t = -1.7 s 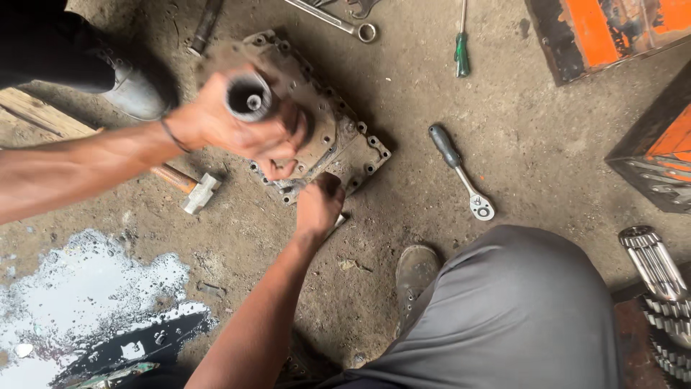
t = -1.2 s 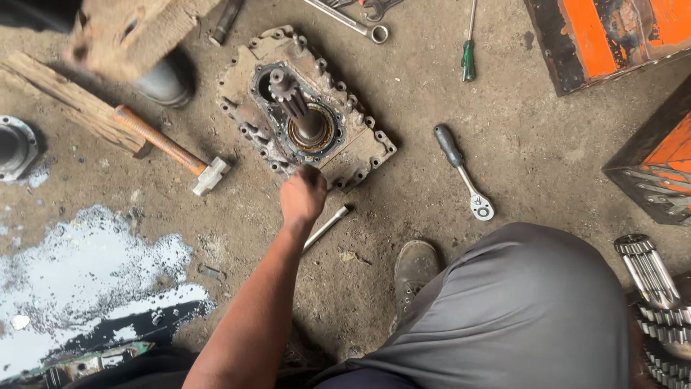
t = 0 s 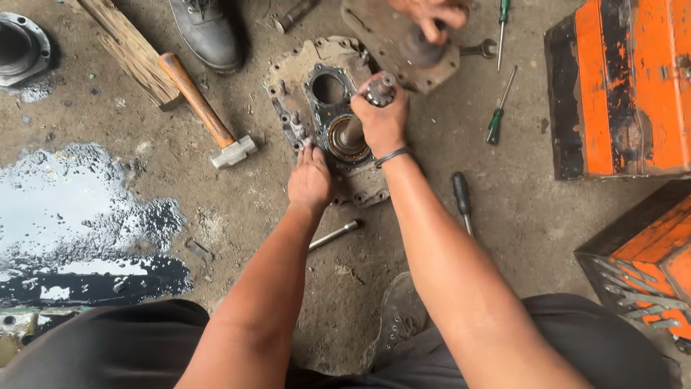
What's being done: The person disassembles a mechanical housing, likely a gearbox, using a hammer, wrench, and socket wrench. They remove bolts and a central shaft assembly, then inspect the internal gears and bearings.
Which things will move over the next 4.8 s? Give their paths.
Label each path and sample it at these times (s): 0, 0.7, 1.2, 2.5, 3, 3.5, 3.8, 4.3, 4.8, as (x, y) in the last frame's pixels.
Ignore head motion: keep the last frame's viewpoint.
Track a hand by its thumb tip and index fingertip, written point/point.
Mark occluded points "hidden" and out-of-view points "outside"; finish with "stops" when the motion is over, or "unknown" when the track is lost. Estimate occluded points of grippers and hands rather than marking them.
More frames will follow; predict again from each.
cast metal gearbox cover: (327, 119) (329, 114) (335, 129) (314, 130) (317, 134) (329, 119) (334, 121) (318, 127) (329, 130)
splined shaft with bearing and gear: (364, 115) (368, 110) (378, 97) (355, 96) (339, 103) (343, 109) (349, 117) (344, 126) (347, 134)
left hand: (336, 174)/(316, 148) (331, 164)/(320, 147) (373, 138)/(359, 103) (370, 116)/(358, 102) (351, 119)/(348, 98) (341, 115)/(355, 112) (353, 136)/(353, 118) (342, 139)/(342, 116) (349, 149)/(336, 126)
right hand: (354, 96)/(366, 91) (363, 89)/(374, 88) (371, 77)/(379, 71) (335, 87)/(345, 82) (315, 94)/(326, 86) (318, 99)/(333, 94) (328, 101)/(345, 97) (319, 132)/(319, 104) (440, 101)/(428, 104)

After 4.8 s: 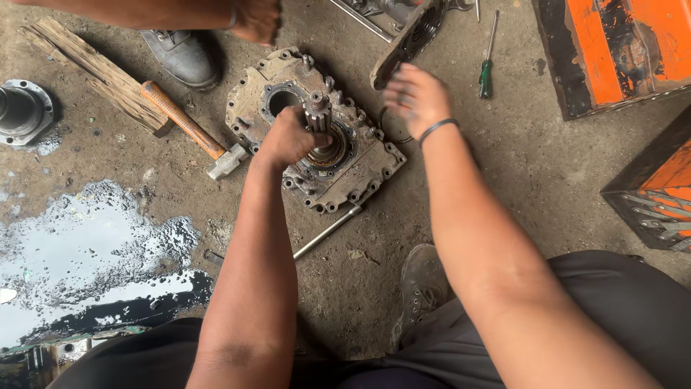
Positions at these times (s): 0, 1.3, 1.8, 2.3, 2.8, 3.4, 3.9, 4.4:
left hand: (329, 141)/(314, 122) (339, 132)/(327, 118) stops
right hand: (409, 73)/(400, 80) (403, 74)/(390, 86) (339, 162)/(344, 159) stops

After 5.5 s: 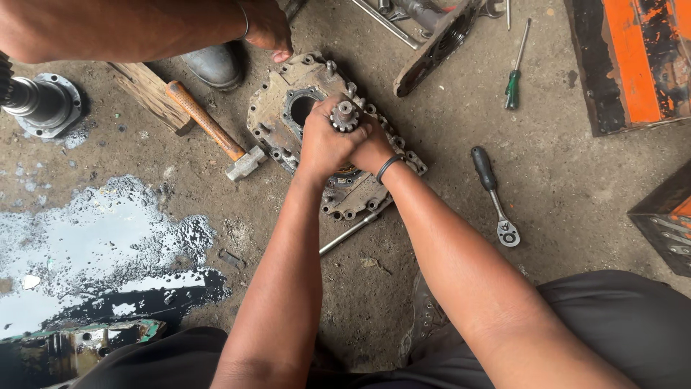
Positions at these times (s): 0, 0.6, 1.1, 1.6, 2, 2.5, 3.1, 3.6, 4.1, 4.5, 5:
cast metal gearbox cover: (330, 136) (330, 136) (330, 136) (337, 120) (334, 131) (339, 110) (341, 115) (339, 120) (336, 130) (347, 118) (338, 123)
splined shaft with bearing and gear: (341, 132) (342, 130) (343, 124) (365, 81) (349, 121) (362, 76) (355, 89) (354, 106) (353, 115) (363, 82) (354, 110)
left hand: (364, 131)/(351, 109) (370, 129)/(355, 112) (376, 105)/(353, 112) (401, 29)/(376, 50) (380, 88)/(359, 101) (395, 36)/(373, 53) (389, 39)/(370, 63) (385, 54)/(364, 73) (389, 68)/(368, 84) (399, 18)/(375, 46) (384, 74)/(366, 83)
right hand: (335, 139)/(337, 125) (344, 139)/(341, 131) (333, 121)/(334, 108) (347, 81)/(352, 59) (339, 119)/(347, 97) (351, 85)/(361, 59) (341, 86)/(349, 70) (342, 101)/(353, 78) (345, 109)/(353, 87) (349, 84)/(360, 60) (346, 110)/(349, 100)

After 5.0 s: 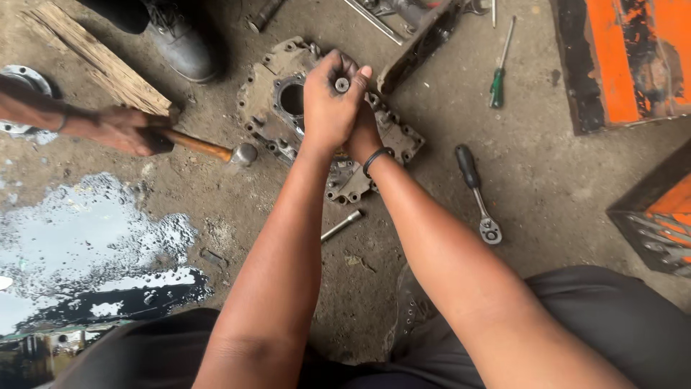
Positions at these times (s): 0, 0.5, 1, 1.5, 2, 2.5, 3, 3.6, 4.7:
cast metal gearbox cover: (324, 121) (327, 125) (327, 125) (327, 125) (342, 132) (312, 136) (244, 173) (229, 186) (233, 200)
splined shaft with bearing and gear: (340, 108) (340, 108) (345, 113) (342, 111) (349, 107) (303, 81) (233, 119) (232, 150) (208, 162)
left hand: (369, 72)/(351, 81) (375, 78)/(362, 78) (379, 110)/(360, 56) (379, 91)/(365, 89) (380, 54)/(364, 80) outside/(321, 24) (226, 37)/(228, 84) (227, 76)/(215, 108) (164, 105)/(167, 138)
right hand: (332, 108)/(336, 98) (331, 98)/(340, 81) (334, 105)/(337, 85) (331, 111)/(336, 103) (335, 95)/(340, 91) (274, 69)/(287, 59) (203, 111)/(217, 88) (217, 122)/(221, 97) (196, 155)/(204, 138)

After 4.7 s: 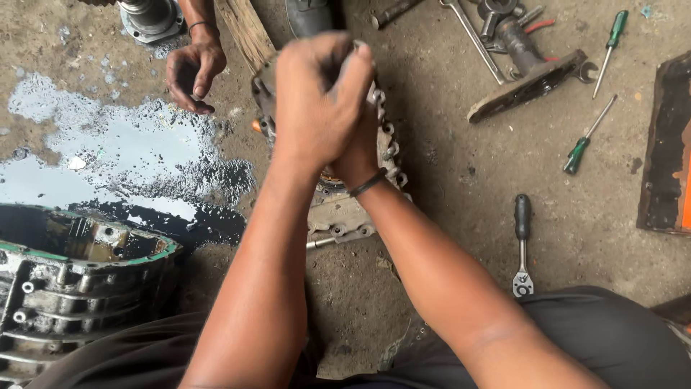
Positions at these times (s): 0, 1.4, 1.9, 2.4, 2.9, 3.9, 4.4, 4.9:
cast metal gearbox cover: (335, 157) (509, 118) stops
splined shaft with bearing and gear: (338, 113) (454, 138) (576, 130) (548, 150) (583, 164) (619, 158) (634, 134) (608, 151)
left hand: (361, 47)/(341, 75) (521, 3)/(503, 6) (404, 107)/(442, 130) (450, 99)/(469, 115) (546, 125)/(547, 110) (517, 114)/(515, 116) (448, 90)/(489, 118) (448, 105)/(492, 126)
right hand: (316, 106)/(327, 95) (462, 87)/(474, 83) (678, 87)/(669, 97) (655, 134)/(635, 141) (651, 143)/(629, 151) outside outside outside

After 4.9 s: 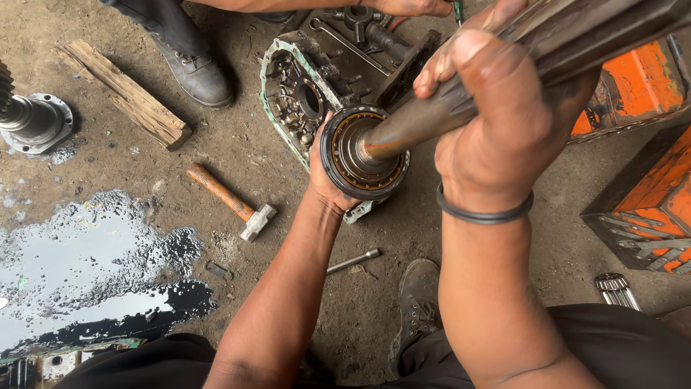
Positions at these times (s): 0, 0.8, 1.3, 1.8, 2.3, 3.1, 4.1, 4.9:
splined shaft with bearing and gear: (437, 111) (498, 116) (494, 115) (488, 106) (489, 97) (488, 99) (478, 101) (456, 110)
left hand: (327, 115)/(369, 118) (397, 160)/(445, 172) (394, 159)/(436, 170) (385, 155)/(427, 165) (368, 138)/(394, 144) (364, 126)/(386, 131) (355, 126)/(385, 131) (336, 125)/(387, 133)
right hand: (478, 43)/(497, 32) (553, 21)/(544, 38) (561, 15)/(552, 34) (557, 5)/(545, 28) outside/(585, 18) (650, 9)/(613, 26) (626, 18)/(601, 30) (579, 17)/(550, 40)

